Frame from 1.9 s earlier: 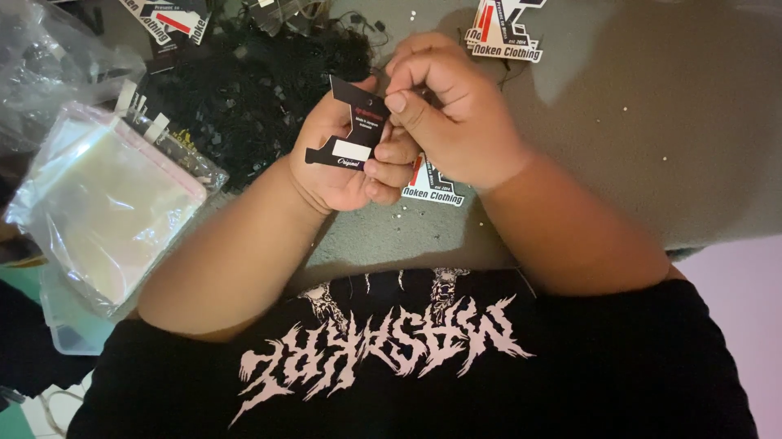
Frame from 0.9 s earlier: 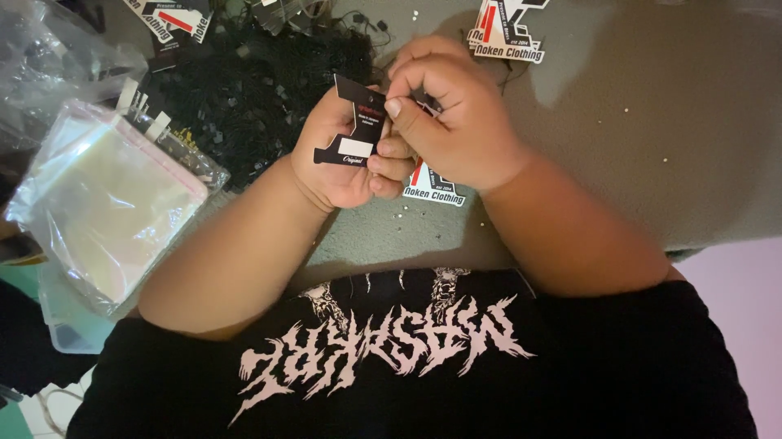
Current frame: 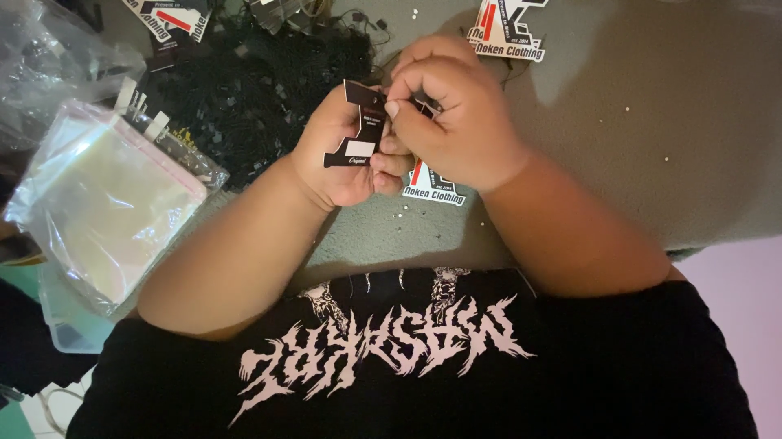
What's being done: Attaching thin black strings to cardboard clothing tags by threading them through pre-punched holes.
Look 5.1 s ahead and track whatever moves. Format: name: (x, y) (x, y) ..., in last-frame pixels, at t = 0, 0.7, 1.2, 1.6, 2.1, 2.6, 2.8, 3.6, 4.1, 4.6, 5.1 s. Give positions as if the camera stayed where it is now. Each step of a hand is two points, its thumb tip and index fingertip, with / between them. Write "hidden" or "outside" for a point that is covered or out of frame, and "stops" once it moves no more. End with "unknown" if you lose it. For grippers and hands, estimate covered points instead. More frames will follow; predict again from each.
die-cut cardboard clothing tag: (364, 127) (364, 126) (369, 135) (371, 128) (375, 137) (377, 134) (465, 100) (441, 120) (430, 125) (413, 138) (450, 170)
small stack of strung tags: (433, 184) (433, 184) (433, 184) (433, 184) (433, 184) (433, 184) (433, 184) (433, 184) (433, 184) (433, 184) (427, 147)
thin black string: (423, 102) (418, 108) (419, 103) (418, 96) (426, 113) (431, 91) (432, 84) (505, 83) (473, 98) (442, 111) (472, 92)
left hand: (381, 90)/(388, 122) (383, 93)/(387, 123) (387, 108)/(389, 129) (393, 96)/(387, 126) (402, 103)/(400, 126) (402, 106)/(388, 113) (407, 107)/(396, 117) (426, 145)/(421, 121) (418, 121)/(409, 119) (395, 110)/(396, 97) (414, 203)/(413, 85)
right hand: (401, 99)/(398, 106) (396, 105)/(394, 113) (397, 100)/(395, 107) (394, 96)/(396, 83) (397, 108)/(378, 98) (445, 96)/(453, 90) (567, 6)/(547, 7) (565, 32)/(547, 24) (573, 35)/(567, 25) (425, 130)/(423, 98) (473, 149)/(482, 154)

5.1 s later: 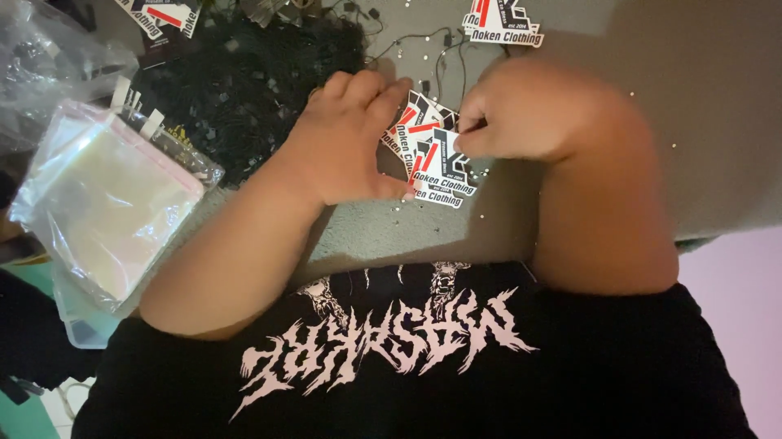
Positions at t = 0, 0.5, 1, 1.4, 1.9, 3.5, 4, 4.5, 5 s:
die-cut cardboard clothing tag: (442, 162) (444, 156) (443, 158) (443, 151) (428, 143) (417, 148) stops
die-cut cardboard clothing tag: (507, 19) (507, 19) (507, 19) (507, 19) (507, 19) hidden (427, 59) (339, 50) (329, 81)
small stack of strung tags: (419, 140) (418, 144) (419, 141) (417, 139) (411, 146) (406, 156) stops
thin black string: (463, 83) (459, 67) (460, 72) (463, 69) (456, 66) (481, 98) hidden hidden hidden
thin black string: hidden hidden hidden hidden hidden (368, 76) (379, 62) (398, 40) (425, 54)
left hand: (409, 197)/(406, 79) (402, 186)/(419, 94) (403, 167)/(412, 102) (401, 166)/(399, 116) (400, 175)/(395, 120) (347, 99)/(353, 34) (350, 93)/(371, 26) (318, 40)/(319, 32) (315, 73)/(318, 60)
right hand: (467, 142)/(476, 147) (471, 140)/(469, 139) (463, 146)/(471, 135) (460, 134)/(475, 138) (449, 118)/(470, 127) unknown

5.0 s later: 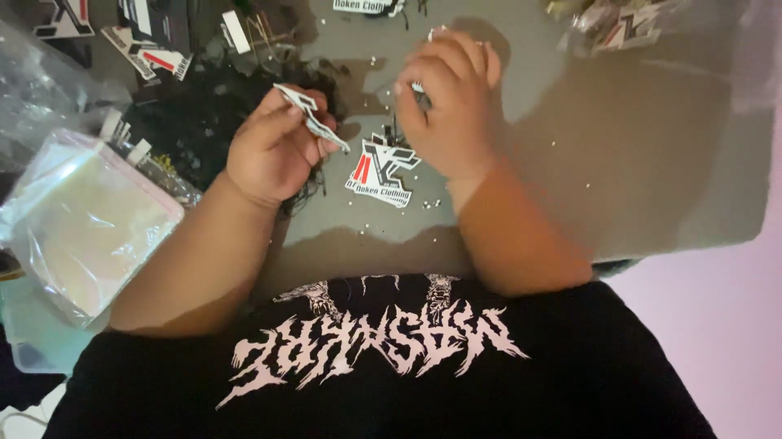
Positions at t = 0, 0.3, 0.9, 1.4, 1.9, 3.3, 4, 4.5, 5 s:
die-cut cardboard clothing tag: (310, 117) (318, 141) (353, 117) (364, 137) (348, 127) (349, 129) (350, 127) (356, 128) (343, 114)
thin black string: (389, 98) (392, 100) (399, 103) (410, 98) (399, 81) (399, 109) (399, 74) (444, 67) (393, 101)
left hand: (300, 112)/(302, 102) (307, 136)/(312, 130) (343, 118)/(351, 96) (356, 126)/(359, 135) (344, 117)/(342, 127) (342, 118)/(342, 126) (343, 117)/(335, 132) (349, 118)/(346, 129) (343, 108)/(343, 99)
right hand: (402, 84)/(403, 89) (386, 120)/(390, 124) (385, 106)/(386, 114) (458, 53)/(467, 59) (436, 69)/(429, 68) (400, 116)/(384, 95) (433, 50)/(428, 37) (471, 33)/(483, 41) (374, 90)/(370, 86)

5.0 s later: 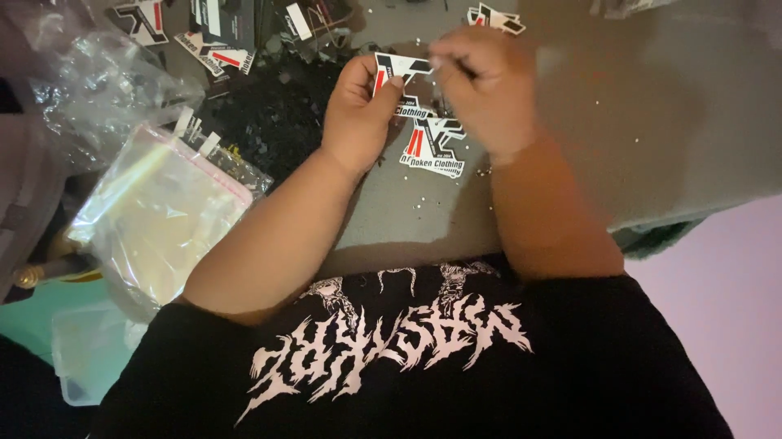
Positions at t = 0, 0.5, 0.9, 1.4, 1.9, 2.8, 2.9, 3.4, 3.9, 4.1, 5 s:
die-cut cardboard clothing tag: (398, 85) (407, 81) (408, 86) (408, 88) (406, 87) (400, 96) (397, 94) (407, 97) (410, 104) stops
thin black string: (455, 63) (435, 71) (438, 76) (437, 80) (437, 81) (430, 87) (428, 83) (433, 84) hidden hidden hidden
left hand: (397, 80)/(397, 71) (408, 91)/(405, 70) (411, 96)/(412, 70) (409, 91)/(409, 80) (408, 90)/(410, 81) (395, 85)/(400, 80) (386, 76)/(401, 68) (392, 78)/(410, 68) (405, 98)/(411, 74) (412, 110)/(414, 78) (400, 100)/(405, 88)
right hand: (437, 54)/(433, 49) (423, 69)/(422, 69) (428, 75)/(424, 72) (430, 76)/(425, 76) (431, 77)/(426, 77) (421, 79)/(420, 82) (421, 76)/(417, 78) (428, 72)/(426, 74) (439, 79)/(436, 84) (435, 84)/(434, 94) (433, 83)/(432, 90)

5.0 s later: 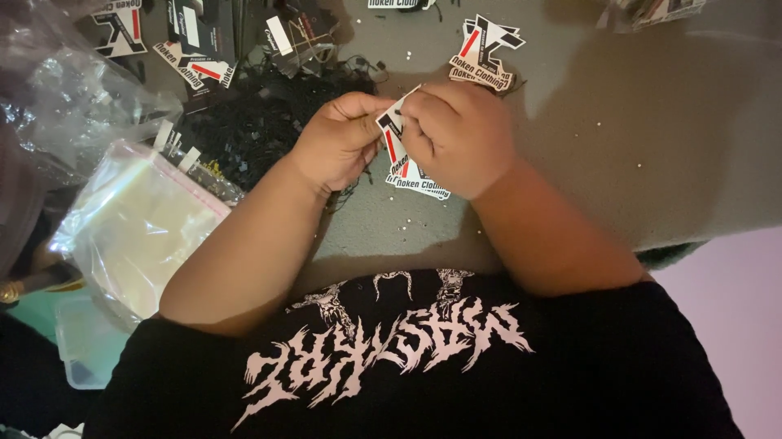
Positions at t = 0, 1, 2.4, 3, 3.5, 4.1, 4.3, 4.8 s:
die-cut cardboard clothing tag: (396, 132) (395, 116) (391, 117) (394, 124) (398, 127) (394, 114) (391, 117) (387, 151)
thin black string: hidden (375, 67) (425, 108) (425, 108) (425, 108) (410, 103) (410, 80) (392, 103)
left hand: (386, 120)/(392, 107) (393, 117)/(379, 82) (397, 115)/(391, 91) (400, 128)/(399, 108) (395, 120)/(399, 102) (387, 107)/(380, 92) (387, 110)/(374, 85) (383, 109)/(388, 107)
right hand: (415, 111)/(414, 119) (409, 109)/(404, 120) (410, 102)/(408, 99) (410, 104)/(421, 119) (410, 102)/(407, 118) (427, 95)/(404, 87) (435, 80)/(419, 73) (405, 103)/(393, 94)

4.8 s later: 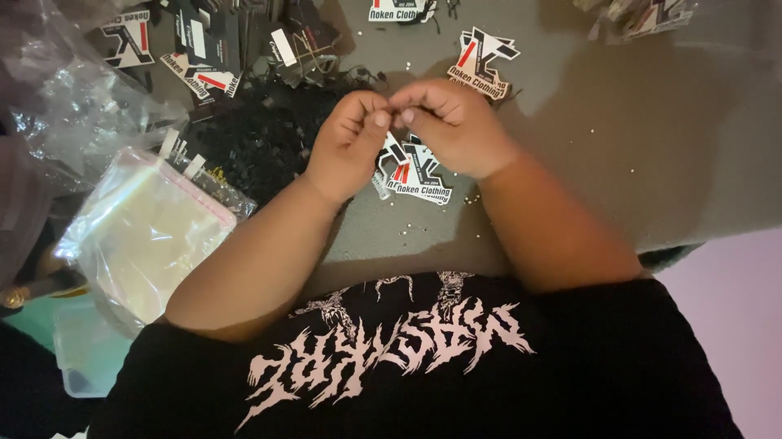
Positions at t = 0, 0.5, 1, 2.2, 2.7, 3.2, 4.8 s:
die-cut cardboard clothing tag: (387, 159) (385, 159) (372, 145) (403, 146) (409, 147) (409, 153) (433, 171)
thin black string: (392, 112) (395, 117) (419, 72) (400, 108) (401, 107) (405, 111) (458, 111)
left hand: (384, 118)/(388, 116) (383, 115)/(384, 123) (357, 96)/(358, 112) (391, 125)/(387, 109) (397, 130)/(392, 108) (397, 135)/(393, 116) (419, 167)/(421, 146)
right hand: (405, 113)/(393, 103) (402, 115)/(400, 114) (490, 56)/(502, 71) (419, 118)/(413, 125) (412, 122)/(408, 126) (411, 129)/(412, 136) (516, 26)/(527, 37)

